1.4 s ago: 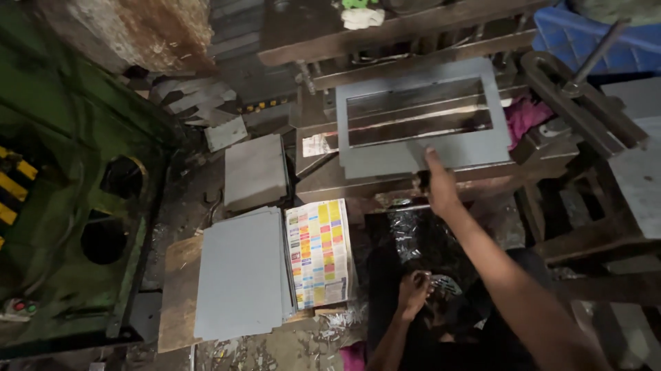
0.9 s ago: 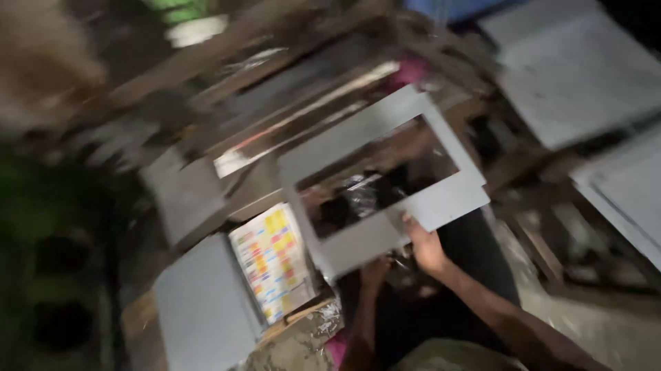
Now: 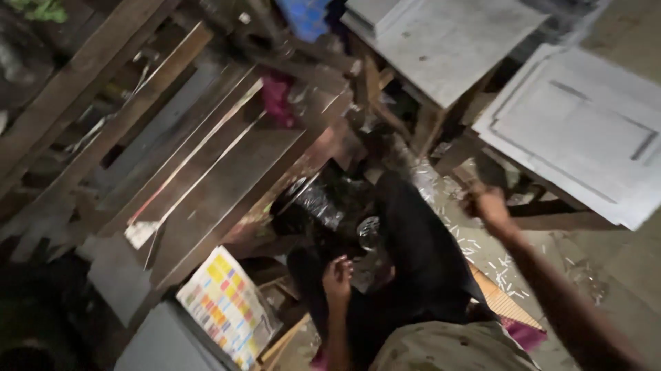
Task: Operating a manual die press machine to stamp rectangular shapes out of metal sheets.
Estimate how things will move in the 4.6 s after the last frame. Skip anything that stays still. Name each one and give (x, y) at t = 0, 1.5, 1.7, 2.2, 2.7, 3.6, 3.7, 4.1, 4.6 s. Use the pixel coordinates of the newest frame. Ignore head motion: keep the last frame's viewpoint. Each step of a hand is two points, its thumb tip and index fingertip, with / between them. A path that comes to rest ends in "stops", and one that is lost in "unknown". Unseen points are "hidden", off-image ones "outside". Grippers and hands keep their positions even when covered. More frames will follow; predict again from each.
grey metal sheet: (163, 346) (162, 341) (204, 248) (179, 144) (177, 128) (167, 143) stops
left hand: (346, 265)/(345, 259) outside (214, 319)/(206, 329) (187, 171)/(196, 181) (174, 136)/(193, 141) (352, 261)/(341, 256) (348, 258)/(336, 253) (353, 264)/(346, 258) (348, 261)/(346, 259)
right hand: (470, 183)/(462, 196) (359, 251)/(357, 244) (359, 253)/(355, 248) (360, 252)/(358, 249) (361, 257)/(364, 253) (367, 263)/(363, 252) (365, 263)/(364, 253) (356, 244)/(358, 243) (219, 160)/(215, 175)

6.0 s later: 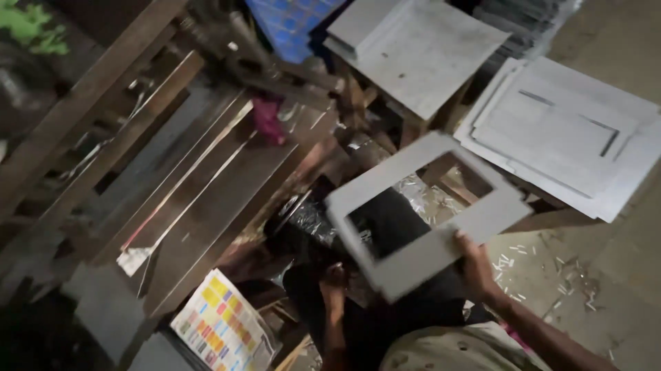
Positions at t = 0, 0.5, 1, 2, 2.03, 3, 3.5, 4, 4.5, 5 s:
grey metal sheet: (426, 211) (549, 130) stops
grey metal sheet: (160, 356) (160, 356) (160, 356) outside outside (174, 162) (166, 153) stops
left hand: (341, 268)/(342, 266) (343, 266)/(341, 263) (214, 363)/(212, 359) outside outside (177, 184)/(187, 196) (161, 163)/(181, 165) (205, 162)/(223, 162) (345, 276)/(341, 275) (344, 275)/(339, 269)
right hand: (464, 232)/(455, 234) (544, 161)/(523, 180) (349, 264)/(345, 259) (350, 267)/(348, 262) (350, 267)/(348, 262) (356, 263)/(356, 258) (357, 268)/(360, 262) (359, 264)/(360, 260) (370, 270)/(369, 263) (358, 256)/(355, 255)

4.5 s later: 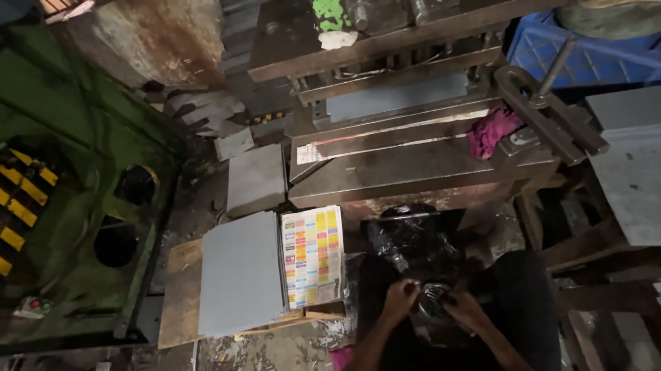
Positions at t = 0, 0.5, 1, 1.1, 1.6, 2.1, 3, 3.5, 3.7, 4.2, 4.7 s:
grey metal sheet: (397, 98) (397, 98) (397, 98) (397, 98) (410, 119) (456, 224) outside outside outside outside outside
left hand: (419, 283)/(415, 281) (422, 282)/(420, 273) (423, 279)/(423, 274) (423, 280)/(423, 276) (422, 279)/(424, 276) (411, 280)/(417, 280) (417, 283)/(419, 280) (420, 290)/(421, 288) (420, 289)/(422, 287) (423, 288)/(423, 285) (429, 295)/(428, 286)
right hand: (439, 299)/(442, 295) (442, 279)/(438, 277) (423, 118)/(408, 132) (418, 99)/(404, 118) (416, 149)/(412, 154) (490, 257)/(472, 266) outside outside outside outside unknown

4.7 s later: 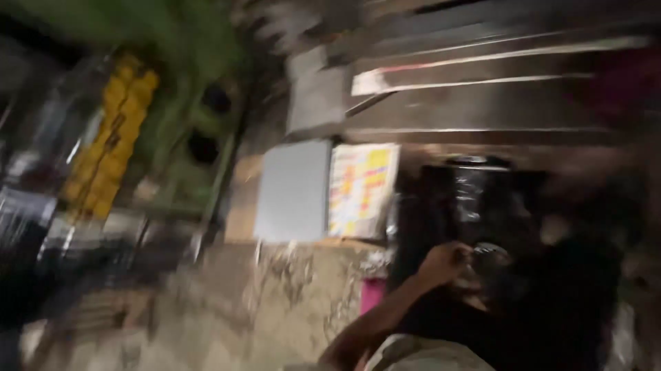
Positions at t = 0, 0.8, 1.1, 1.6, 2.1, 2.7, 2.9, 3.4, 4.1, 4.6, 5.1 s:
grey metal sheet: (293, 192) (294, 199) (254, 165) (442, 115) (493, 37) (468, 33) (471, 38) (494, 26) (494, 26) (494, 26) (519, 20)
left hand: (464, 256)/(465, 247) (322, 208)/(307, 192) (238, 191)/(234, 192) (404, 176)/(390, 185) (481, 57)/(474, 73) (439, 51)/(460, 50) (459, 46)/(463, 65) (487, 142)/(501, 151) (466, 252)/(462, 240) (466, 253)/(469, 250) (468, 252)/(470, 249)

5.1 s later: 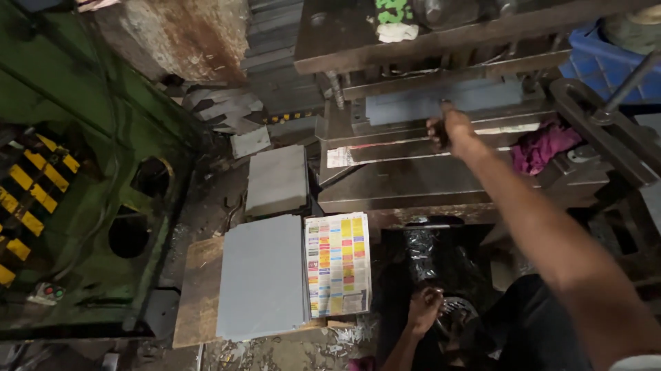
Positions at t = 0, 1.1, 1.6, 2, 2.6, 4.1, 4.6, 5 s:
grey metal sheet: (444, 100) outside outside stops
grey metal sheet: (260, 277) (260, 277) (260, 277) (260, 277) (276, 275) (445, 103) stops
left hand: (441, 293)/(442, 289) (442, 291)/(444, 287) (463, 310)/(463, 299) (327, 251)/(322, 241) (307, 279)/(290, 264) (448, 106)/(453, 119) (489, 142)/(485, 153) (459, 306)/(455, 299)
right hand: (442, 102)/(429, 126) outside outside/(628, 342) (479, 292)/(472, 290) (471, 300)/(472, 290) (479, 307)/(477, 302) (478, 312)/(476, 308) (482, 320)/(481, 313)

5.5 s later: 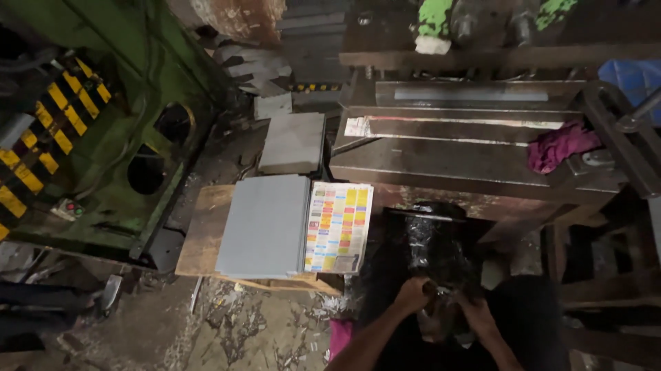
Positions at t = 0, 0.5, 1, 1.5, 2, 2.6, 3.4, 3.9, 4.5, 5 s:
grey metal sheet: (470, 95) (470, 95) (477, 85) (483, 151) outside outside hidden hidden hidden hidden
grey metal sheet: (262, 226) (262, 226) (262, 226) (262, 226) (262, 226) (262, 226) (269, 227) (234, 196) (449, 128) (465, 93)
left hand: (433, 292)/(433, 284) (433, 274)/(434, 272) (433, 275)/(435, 273) (430, 277)/(433, 274) (431, 283)/(434, 281) (437, 293)/(441, 288) (321, 228)/(281, 218) (220, 218)/(209, 222) (436, 173)/(423, 188) (462, 97)/(463, 110)
right hand: (454, 290)/(453, 294) (479, 120)/(462, 126) (482, 98)/(473, 113) (489, 194)/(483, 194) outside (615, 361)/(587, 360) (449, 295)/(447, 299) (444, 297)/(444, 302) (452, 297)/(450, 298) (451, 304)/(451, 300)

